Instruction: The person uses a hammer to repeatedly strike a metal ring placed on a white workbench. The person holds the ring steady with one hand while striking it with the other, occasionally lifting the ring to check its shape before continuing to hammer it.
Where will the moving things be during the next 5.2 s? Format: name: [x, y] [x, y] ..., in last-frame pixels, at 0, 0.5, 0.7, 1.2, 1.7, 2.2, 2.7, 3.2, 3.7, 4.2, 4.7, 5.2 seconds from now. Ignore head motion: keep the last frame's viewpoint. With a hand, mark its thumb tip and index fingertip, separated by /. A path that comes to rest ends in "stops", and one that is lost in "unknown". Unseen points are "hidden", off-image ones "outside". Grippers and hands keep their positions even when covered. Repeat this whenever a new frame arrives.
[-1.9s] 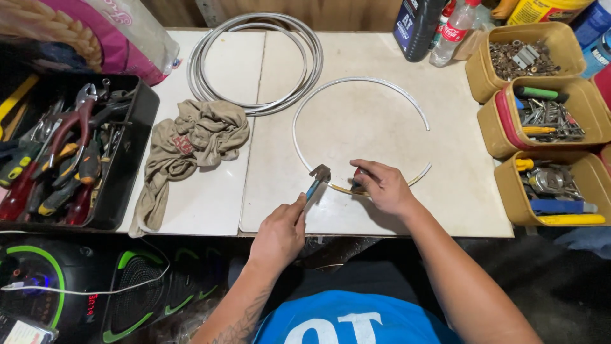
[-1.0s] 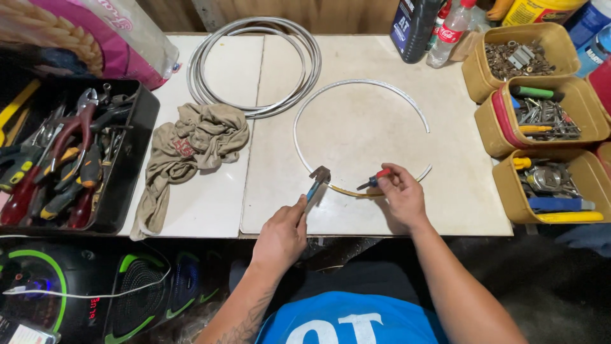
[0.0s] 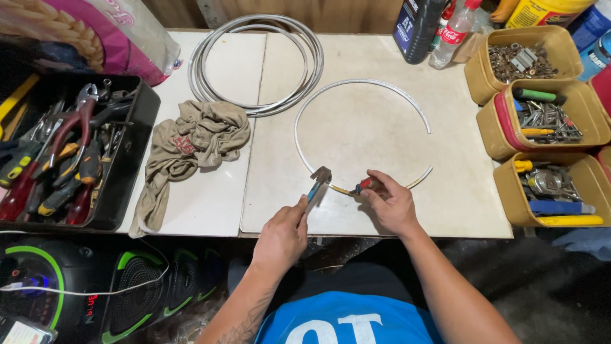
claw hammer with blue handle: [314, 189] [315, 190] [314, 190] [314, 191] [314, 191] [314, 192] [314, 191] [315, 188] [348, 196] [341, 180] [318, 192] [316, 196]
left hand: [304, 217]/[306, 197] [304, 216]/[306, 197] [304, 217]/[306, 198] [304, 217]/[306, 199] [305, 218]/[306, 198] [305, 218]/[306, 199] [305, 218]/[307, 199] [307, 213]/[308, 194] [331, 231]/[337, 202] [324, 216]/[331, 191] [311, 217]/[311, 199] [308, 224]/[309, 205]
right hand: [362, 192]/[369, 171] [355, 196]/[362, 175] [349, 194]/[354, 173] [357, 189]/[363, 167] [353, 193]/[362, 169] [354, 192]/[364, 168] [351, 195]/[360, 172] [350, 193]/[356, 173] [349, 193]/[350, 181] [343, 193]/[348, 181] [345, 195]/[348, 176] [352, 175]/[352, 165]

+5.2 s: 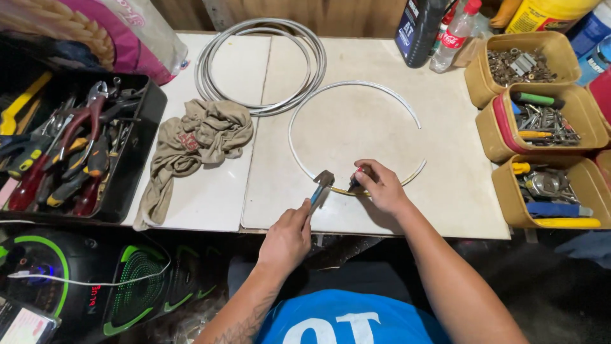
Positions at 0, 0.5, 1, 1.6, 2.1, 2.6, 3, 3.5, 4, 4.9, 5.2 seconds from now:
short red and black screwdriver: [357, 178] [360, 176] [380, 176] [366, 198] hidden hidden hidden [363, 196] [347, 176] [344, 179] [340, 182]
left hand: [309, 220]/[309, 202] [308, 218]/[309, 201] [308, 219]/[310, 201] [309, 219]/[311, 201] [309, 219]/[310, 201] [309, 218]/[311, 201] [310, 220]/[311, 201] [308, 216]/[309, 199] [306, 215]/[307, 197] [305, 216]/[307, 198] [300, 211]/[300, 194]
right hand: [353, 173]/[353, 164] [361, 170]/[358, 165] [373, 182]/[376, 172] [351, 198]/[351, 194] [358, 210]/[356, 196] [347, 207]/[345, 203] [346, 205]/[345, 203] [359, 204]/[355, 185] [343, 187]/[348, 161] [336, 191]/[347, 172] [331, 193]/[342, 176]

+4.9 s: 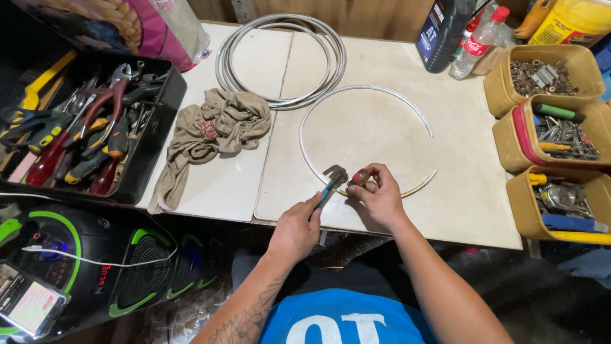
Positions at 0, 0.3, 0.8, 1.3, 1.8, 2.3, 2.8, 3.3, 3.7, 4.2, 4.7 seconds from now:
claw hammer with blue handle: [327, 192] [321, 187] [340, 181] [341, 174] [322, 192] [322, 192] [321, 193] [321, 195] [294, 191] [271, 189] [271, 189]
open metal ring with yellow patch: [301, 134] [301, 133] [301, 134] [301, 133] [300, 136] [301, 133] [300, 133] [301, 132] [302, 132] [301, 135] [316, 127]
short red and black screwdriver: [359, 178] [355, 181] [354, 181] [352, 182] [351, 183] [353, 178] [353, 181] [409, 182] hidden hidden hidden
left hand: [319, 211]/[322, 194] [315, 206]/[316, 189] [327, 204]/[330, 191] [326, 206]/[332, 183] [314, 214]/[315, 197] [314, 217]/[314, 199] [313, 218]/[313, 200] [311, 221]/[313, 202] [286, 214]/[286, 199] [320, 198]/[312, 190] [336, 176]/[318, 170]
right hand: [350, 189]/[363, 171] [344, 191]/[357, 175] [342, 192]/[356, 177] [342, 193]/[354, 179] [347, 188]/[354, 175] [351, 174]/[353, 173] [347, 187]/[354, 176] [400, 180]/[402, 175] [419, 182]/[432, 194] [422, 180]/[422, 192] [443, 195]/[450, 195]

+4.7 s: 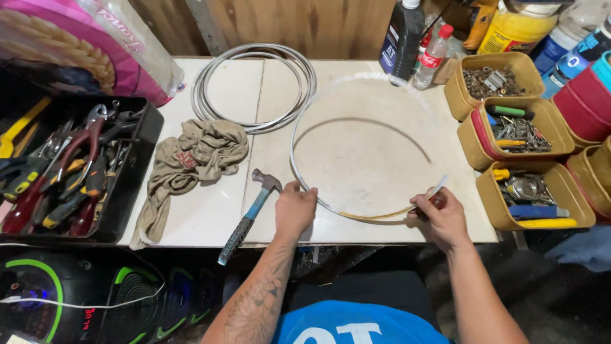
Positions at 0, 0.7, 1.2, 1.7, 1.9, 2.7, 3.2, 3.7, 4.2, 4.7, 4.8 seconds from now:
claw hammer with blue handle: [254, 209] [254, 209] [254, 209] [254, 209] [254, 209] [254, 209] [254, 209] [257, 203] [261, 198] [264, 202] [268, 200]
open metal ring with yellow patch: [291, 146] [249, 107] [252, 116] [253, 115] [260, 126] [262, 125] [271, 129] [274, 125] [286, 133] stops
short red and black screwdriver: hidden [476, 218] [537, 218] [558, 236] [554, 229] [548, 224] [549, 231] [479, 204] [422, 209] [378, 172] [377, 172]
left hand: [315, 190]/[299, 187] [304, 169]/[307, 165] [294, 185]/[300, 183] [289, 185]/[298, 183] [292, 184]/[300, 183] [293, 182]/[300, 183] [294, 181]/[302, 182] [303, 155]/[304, 170] [267, 219]/[254, 198] [258, 229]/[258, 207] [260, 228]/[262, 205]
right hand: [417, 197]/[424, 197] [482, 219]/[495, 206] [515, 228]/[518, 208] [538, 251]/[537, 225] [537, 243]/[532, 220] [531, 240]/[526, 216] [528, 245]/[523, 224] [455, 202]/[460, 198] [407, 219]/[410, 203] [368, 177]/[375, 160] [367, 178]/[376, 162]

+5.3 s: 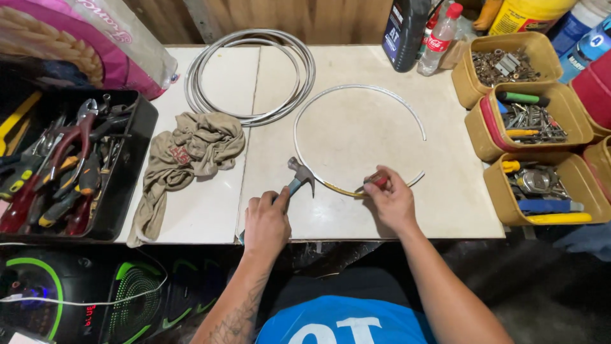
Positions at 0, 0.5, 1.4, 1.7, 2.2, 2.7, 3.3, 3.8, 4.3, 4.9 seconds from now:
claw hammer with blue handle: [292, 187] [291, 188] [286, 190] [311, 176] [331, 186] [327, 181] [317, 191] stops
short red and black screwdriver: [376, 183] [360, 174] [346, 178] [348, 178] [351, 179] [349, 179] [352, 178] [357, 183] [369, 193] [372, 179]
left hand: [281, 213]/[286, 191] [281, 212]/[284, 191] [279, 208]/[272, 198] [306, 198]/[306, 176] [321, 208]/[325, 187] [318, 203]/[320, 182] [309, 216]/[313, 194] stops
right hand: [368, 187]/[380, 167] [356, 184]/[362, 160] [347, 191]/[346, 170] [344, 191]/[345, 172] [344, 191]/[345, 174] [347, 193]/[346, 174] [348, 182]/[348, 171] [352, 189]/[352, 176] [369, 203]/[370, 185] [370, 191]/[375, 173]

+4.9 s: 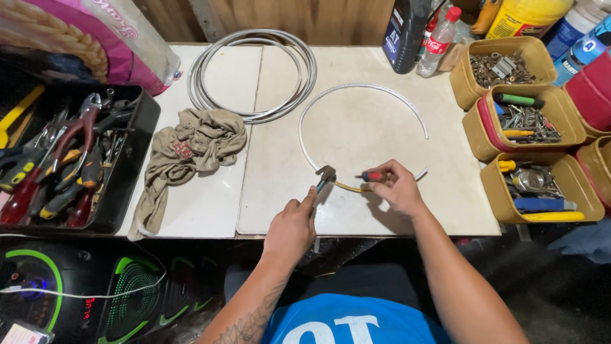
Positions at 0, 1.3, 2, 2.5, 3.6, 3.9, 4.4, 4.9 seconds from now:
claw hammer with blue handle: [320, 186] [319, 187] [323, 179] [335, 172] [349, 160] [350, 164] [349, 170] [325, 189]
short red and black screwdriver: [372, 176] [358, 173] [360, 170] [360, 172] stops
left hand: [311, 212]/[314, 189] [311, 211]/[315, 189] [312, 203]/[316, 182] [324, 197]/[329, 175] [334, 190]/[342, 163] [335, 194]/[343, 167] [333, 202]/[343, 175] [317, 211]/[320, 191]
right hand: [370, 187]/[375, 170] [353, 186]/[357, 166] [355, 182]/[359, 165] [356, 183]/[358, 166] [357, 185]/[357, 169] [357, 185]/[359, 170] [356, 189]/[357, 174] [355, 182]/[356, 167]

